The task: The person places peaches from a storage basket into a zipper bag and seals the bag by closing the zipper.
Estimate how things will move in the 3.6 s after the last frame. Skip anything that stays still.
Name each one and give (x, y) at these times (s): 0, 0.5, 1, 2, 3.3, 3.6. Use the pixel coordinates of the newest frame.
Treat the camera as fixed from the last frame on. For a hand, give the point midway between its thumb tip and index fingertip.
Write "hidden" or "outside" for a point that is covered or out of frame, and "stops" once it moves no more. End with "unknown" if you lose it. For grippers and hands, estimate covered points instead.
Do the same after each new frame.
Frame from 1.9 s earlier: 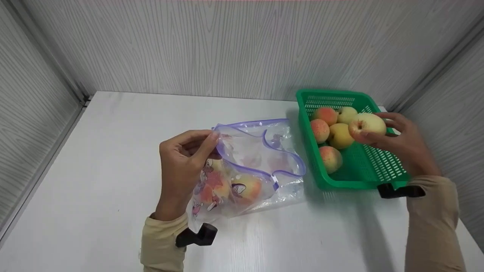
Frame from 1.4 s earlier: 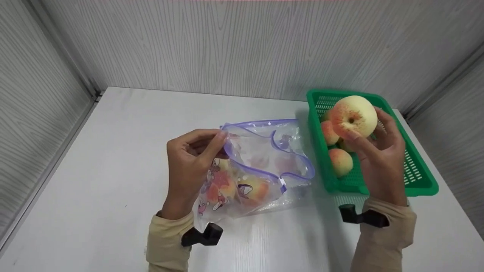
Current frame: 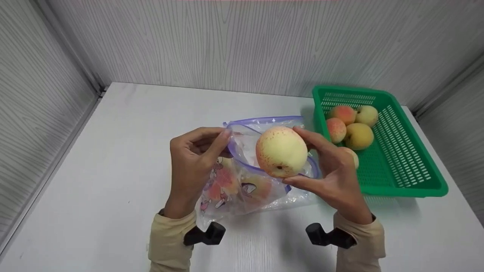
pale yellow peach with red blush: (281, 152) (272, 155) (264, 174) stops
red-orange peach: (349, 158) (349, 158) (349, 158) (349, 158) (349, 151) (358, 134)
right hand: (285, 151) (290, 147) (347, 126) (337, 135) (345, 141) (357, 126)

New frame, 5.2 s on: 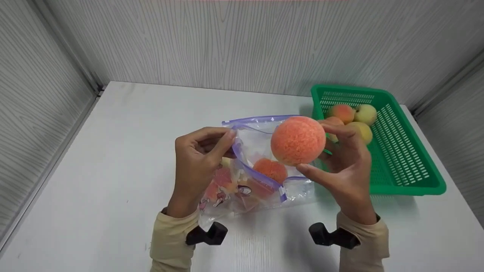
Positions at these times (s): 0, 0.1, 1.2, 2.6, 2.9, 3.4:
printed clear zipper bag with purple seal: (250, 175) (249, 176) (249, 174) (251, 164) (255, 155) (267, 148)
left hand: (232, 131) (232, 130) (229, 129) (271, 110) (253, 89) (215, 82)
right hand: (307, 142) (301, 145) (267, 185) (269, 179) (279, 166) (338, 127)

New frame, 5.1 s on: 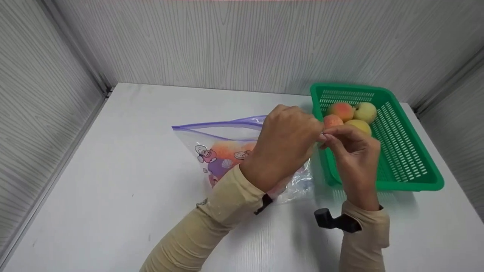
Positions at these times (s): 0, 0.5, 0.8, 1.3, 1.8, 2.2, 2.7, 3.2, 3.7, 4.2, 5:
printed clear zipper bag with purple seal: (238, 155) (240, 154) (250, 161) (262, 163) (254, 163) (251, 162) (251, 163) (250, 163) (248, 163) (244, 161) (187, 111)
left hand: (306, 133) (306, 131) (297, 128) (274, 128) (232, 125) (207, 125) (185, 124) (189, 124) (184, 131) (218, 198) (181, 126)
right hand: (321, 129) (321, 127) (321, 128) (323, 129) (324, 128) (324, 128) (324, 128) (298, 116) (252, 136) (243, 128) (194, 105)

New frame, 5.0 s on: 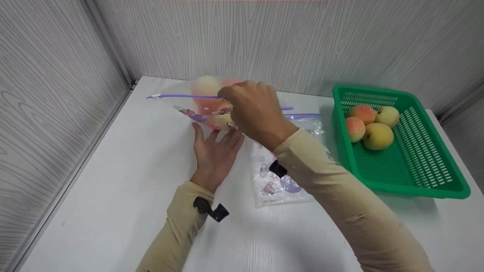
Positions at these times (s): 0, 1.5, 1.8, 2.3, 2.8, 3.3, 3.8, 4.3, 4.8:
printed clear zipper bag with purple seal: (212, 104) (205, 110) stops
left hand: (206, 118) (154, 114) (159, 126) (156, 131) (194, 132) (255, 167) (269, 177) (269, 174) (271, 172)
right hand: (224, 97) (211, 127) (213, 135) (211, 145) (223, 139) (265, 139) (293, 167) (285, 172) (281, 176)

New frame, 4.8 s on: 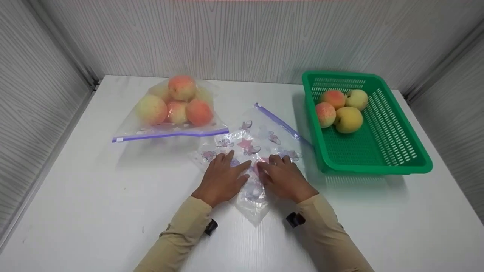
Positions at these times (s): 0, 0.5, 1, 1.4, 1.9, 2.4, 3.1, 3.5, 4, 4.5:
printed clear zipper bag with purple seal: (253, 159) (253, 160) (247, 160) (241, 162) (241, 165) (239, 165) (236, 163) stops
left hand: (245, 165) (244, 167) (243, 160) (266, 163) (273, 171) (273, 172) (269, 145) (266, 139) (266, 142) (262, 142)
right hand: (256, 168) (257, 171) (253, 172) (276, 143) (287, 145) (285, 148) (271, 138) (265, 142) (267, 146) (266, 146)

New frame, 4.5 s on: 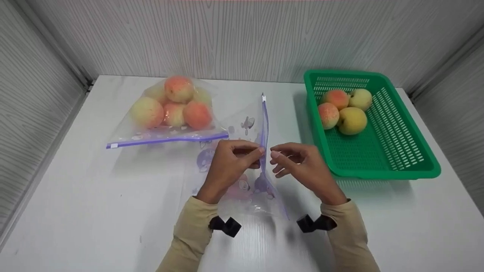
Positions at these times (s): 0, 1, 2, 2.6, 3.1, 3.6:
printed clear zipper bag with purple seal: (237, 168) (252, 165) (247, 167) stops
golden yellow peach: (352, 121) (352, 121) (352, 121) (352, 125) (358, 126) (360, 101)
left hand: (263, 148) (221, 142) (241, 141) stops
right hand: (267, 151) (302, 144) (354, 106) (348, 116) (352, 119) (361, 97)

